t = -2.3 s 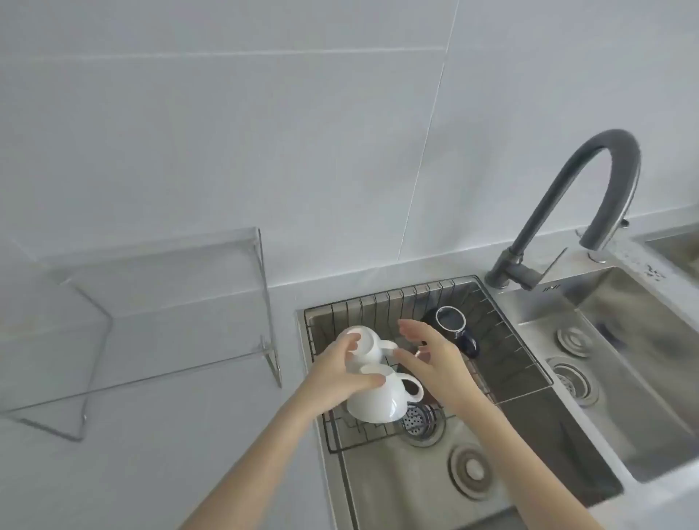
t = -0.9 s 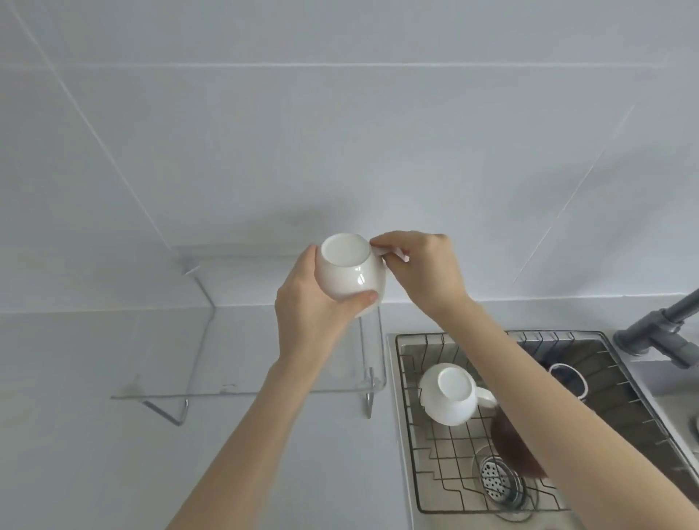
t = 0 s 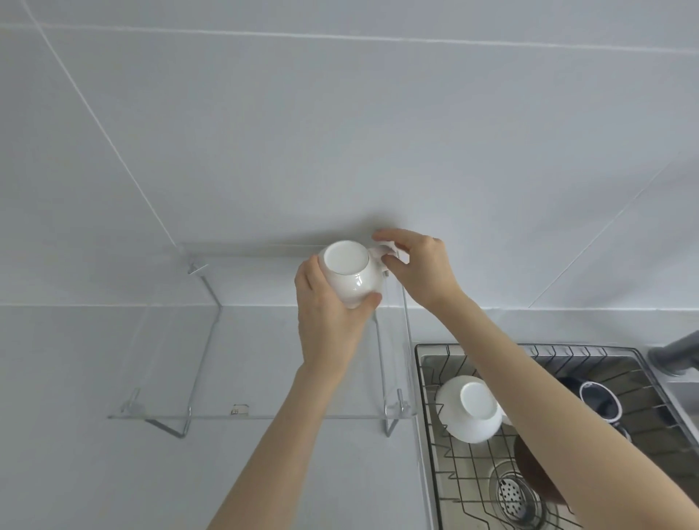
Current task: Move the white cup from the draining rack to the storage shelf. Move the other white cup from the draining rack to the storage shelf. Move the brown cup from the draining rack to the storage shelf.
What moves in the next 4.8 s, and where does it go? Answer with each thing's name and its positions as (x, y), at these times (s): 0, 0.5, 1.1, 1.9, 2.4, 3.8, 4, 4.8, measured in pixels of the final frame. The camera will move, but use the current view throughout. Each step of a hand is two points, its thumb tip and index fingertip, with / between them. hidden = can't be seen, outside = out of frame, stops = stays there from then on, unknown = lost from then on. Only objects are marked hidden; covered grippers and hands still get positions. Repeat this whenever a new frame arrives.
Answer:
white ceramic cup: (470, 409) (470, 409) (479, 406) (362, 343) (355, 357) stops
brown ceramic cup: (537, 468) (537, 468) (537, 468) (537, 468) (537, 468) (572, 463) (578, 446) (222, 294)
left hand: (379, 295)/(320, 253) (519, 423)/(501, 373) (493, 418)/(463, 370) (392, 364)/(364, 287) (372, 379)/(352, 311) (589, 511)/(556, 436) (599, 493)/(549, 407) (263, 323)/(205, 272)
right hand: (391, 254)/(374, 237) (525, 384)/(515, 365) (513, 415)/(506, 404) (401, 368)/(402, 355) (384, 381)/(387, 372) (608, 484)/(601, 475) (624, 464)/(609, 445) (295, 270)/(270, 255)

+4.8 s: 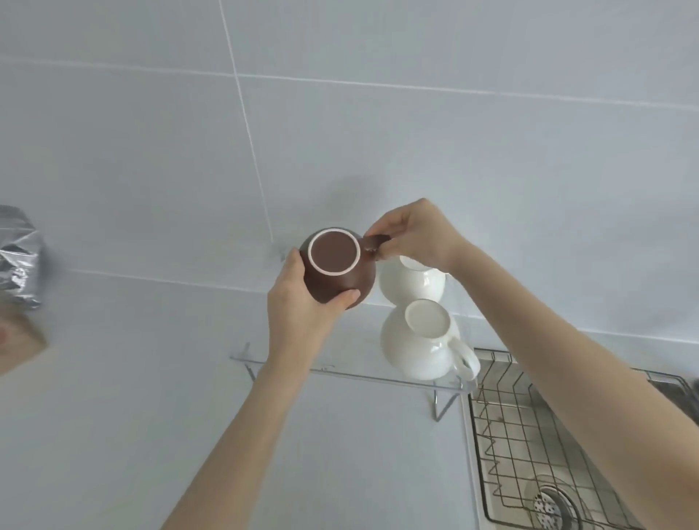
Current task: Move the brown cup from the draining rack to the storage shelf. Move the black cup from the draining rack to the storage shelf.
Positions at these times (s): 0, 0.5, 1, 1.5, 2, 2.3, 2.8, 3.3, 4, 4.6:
brown ceramic cup: (337, 267) (299, 264) stops
black ceramic cup: (623, 425) (623, 425) (623, 425) (623, 425) (624, 425) (620, 425) (623, 391) (454, 288) (280, 318) (286, 322)
left hand: (360, 294)/(318, 252) (312, 281)/(281, 249) (314, 275)/(283, 248) (536, 330)/(524, 295) (642, 447)/(604, 391) (644, 454)/(626, 406) (663, 431)/(624, 365) (495, 336)/(448, 263) (297, 345)/(275, 297) (310, 317)/(276, 267)
right hand: (385, 258)/(367, 244) (338, 257)/(324, 246) (343, 250)/(328, 237) (586, 293)/(570, 281) (669, 448)/(668, 436) (658, 454)/(659, 446) (670, 418)/(673, 414) (495, 320)/(497, 311) (302, 333)/(305, 329) (335, 315)/(334, 298)

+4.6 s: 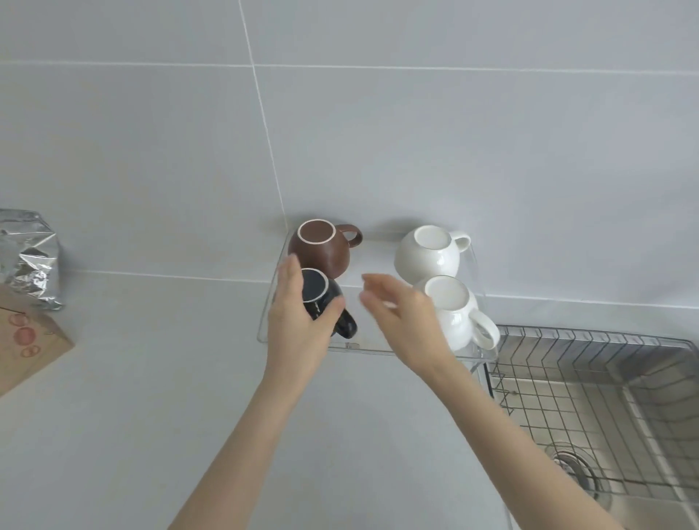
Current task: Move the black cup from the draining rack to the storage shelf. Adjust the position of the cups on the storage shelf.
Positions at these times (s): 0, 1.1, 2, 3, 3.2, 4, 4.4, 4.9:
white ceramic cup: (448, 313) (435, 316) (430, 319) stops
black ceramic cup: (318, 299) (318, 299) (318, 299) (318, 299) (318, 299) (318, 299) (306, 306) (302, 308)
left hand: (339, 298)/(304, 251) (425, 301)/(418, 288) (406, 240)/(414, 248) (302, 207)/(304, 221) (295, 215)/(304, 233) (278, 221)/(299, 225) (260, 270)/(288, 269) (256, 284)/(277, 280)
right hand: (364, 294)/(360, 279) (518, 312)/(492, 298) (500, 234)/(471, 233) (382, 193)/(368, 205) (367, 203)/(347, 221) (368, 217)/(346, 224) (354, 311)/(333, 329) (363, 288)/(326, 299)

